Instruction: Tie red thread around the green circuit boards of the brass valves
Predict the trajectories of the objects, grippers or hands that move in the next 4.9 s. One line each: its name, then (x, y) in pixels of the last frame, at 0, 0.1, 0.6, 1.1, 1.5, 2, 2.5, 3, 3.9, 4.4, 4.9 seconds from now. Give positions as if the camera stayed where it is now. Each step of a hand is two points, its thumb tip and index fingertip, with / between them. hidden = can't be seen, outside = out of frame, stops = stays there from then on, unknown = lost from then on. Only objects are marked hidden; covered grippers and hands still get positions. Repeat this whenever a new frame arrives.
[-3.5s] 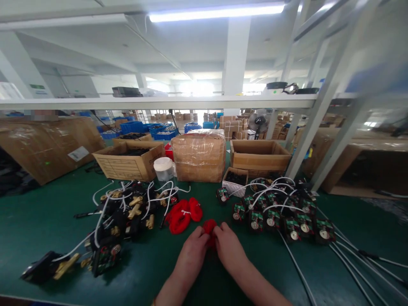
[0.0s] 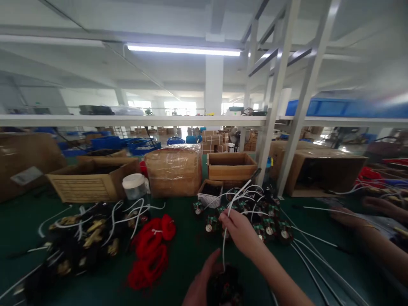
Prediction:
brass valve with green circuit board and white cable: (225, 287) (221, 279) (215, 265) (220, 268) (220, 269) (212, 274) (221, 267) stops
strand of red thread: hidden hidden hidden hidden hidden (200, 235) (200, 235) (200, 234) (200, 217) (195, 221) (200, 222)
left hand: (228, 305)/(219, 249) (218, 299)/(216, 248) (213, 277)/(211, 250) (212, 281)/(220, 253) (212, 282)/(229, 253) (211, 268)/(210, 262) (210, 245)/(215, 249) (199, 232)/(201, 233) (200, 217)/(199, 219) unknown
right hand: (221, 215)/(222, 225) (215, 212)/(218, 221) (213, 210)/(214, 208) (231, 264)/(223, 258) (234, 280)/(221, 271) (227, 279)/(216, 279) (243, 284)/(232, 285) (243, 281)/(231, 279) (203, 229)/(201, 219) (195, 224)/(194, 224) (209, 214)/(209, 218)

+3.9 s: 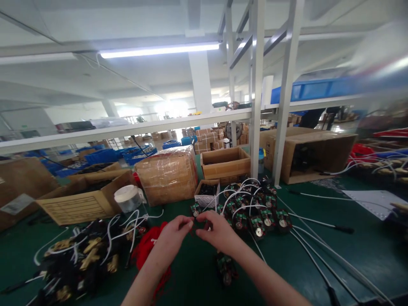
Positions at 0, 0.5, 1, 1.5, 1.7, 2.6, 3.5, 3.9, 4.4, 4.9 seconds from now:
strand of red thread: (194, 221) (191, 225) (196, 226) (201, 232) (202, 225) (227, 252) (220, 254) (226, 259) (228, 270) (229, 274)
right hand: (199, 233)/(196, 222) (192, 228)/(190, 228) (203, 216)/(204, 221) (207, 220)/(210, 224) (204, 227)/(206, 230) (227, 237)/(225, 247) (228, 249)/(229, 255) (238, 245)/(235, 249) (238, 268)/(237, 269) (240, 271)/(241, 273)

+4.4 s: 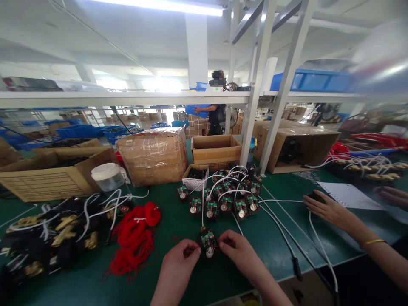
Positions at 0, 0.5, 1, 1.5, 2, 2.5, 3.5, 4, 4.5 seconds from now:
brass valve with green circuit board and white cable: (208, 243) (208, 243) (208, 243) (208, 243) (208, 243) (207, 245) (206, 243) (204, 245) (196, 246)
strand of red thread: (210, 247) (210, 250) (211, 246) (210, 242) (215, 227) (227, 255) (227, 261) (221, 266) (212, 268)
left hand: (199, 249)/(199, 252) (199, 252)/(198, 256) (202, 244)/(200, 248) (198, 252)/(198, 261) (196, 226)/(197, 224) (201, 259)/(202, 230) (208, 246)/(215, 229) (206, 251)/(211, 231) (190, 262)/(193, 237)
right hand: (219, 245)/(218, 246) (220, 247)/(222, 249) (220, 243)/(222, 245) (220, 239)/(220, 239) (221, 219)/(221, 220) (235, 253)/(232, 253) (237, 264)/(236, 265) (232, 269)/(230, 271) (222, 271)/(219, 272)

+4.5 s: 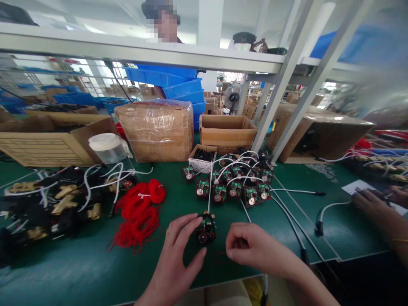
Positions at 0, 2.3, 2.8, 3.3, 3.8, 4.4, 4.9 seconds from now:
brass valve with green circuit board and white cable: (205, 230) hidden hidden (190, 239) (195, 236) stops
strand of red thread: (222, 253) (223, 250) hidden hidden hidden (199, 239) (201, 233)
right hand: (232, 257)/(230, 259) (232, 253)/(227, 252) (214, 234)/(214, 232) (223, 235)/(220, 238) (237, 279)/(234, 279) (207, 240)/(204, 242) (209, 234)/(207, 233)

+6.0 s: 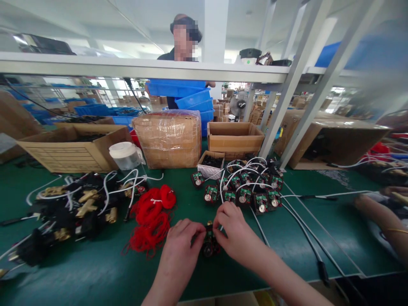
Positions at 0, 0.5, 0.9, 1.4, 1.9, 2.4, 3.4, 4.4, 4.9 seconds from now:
left hand: (201, 232)/(205, 236) (201, 232)/(204, 235) (201, 232)/(204, 235) (201, 231)/(204, 233) (202, 231)/(204, 233) (198, 233)/(203, 231) (202, 231)/(204, 233) (200, 234)/(203, 232) (199, 247)/(203, 231)
right hand: (219, 228)/(215, 231) (219, 229)/(215, 232) (221, 230)/(217, 231) (220, 229)/(217, 230) (217, 230)/(215, 228) (215, 229)/(214, 229) (215, 228)/(211, 229) (217, 230)/(211, 227) (224, 245)/(211, 227)

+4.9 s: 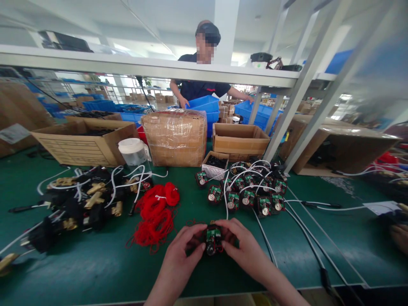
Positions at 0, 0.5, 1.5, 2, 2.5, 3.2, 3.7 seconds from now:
small black part: hidden hidden hidden hidden hidden (233, 230) (231, 238)
left hand: (201, 245)/(207, 229) (202, 253)/(205, 229) (197, 267)/(200, 227) unknown
right hand: (227, 245)/(214, 226) (225, 253)/(214, 226) (229, 235)/(221, 214) (209, 162)/(211, 158) (208, 159)/(211, 156) (235, 229)/(230, 226) (232, 238)/(229, 236)

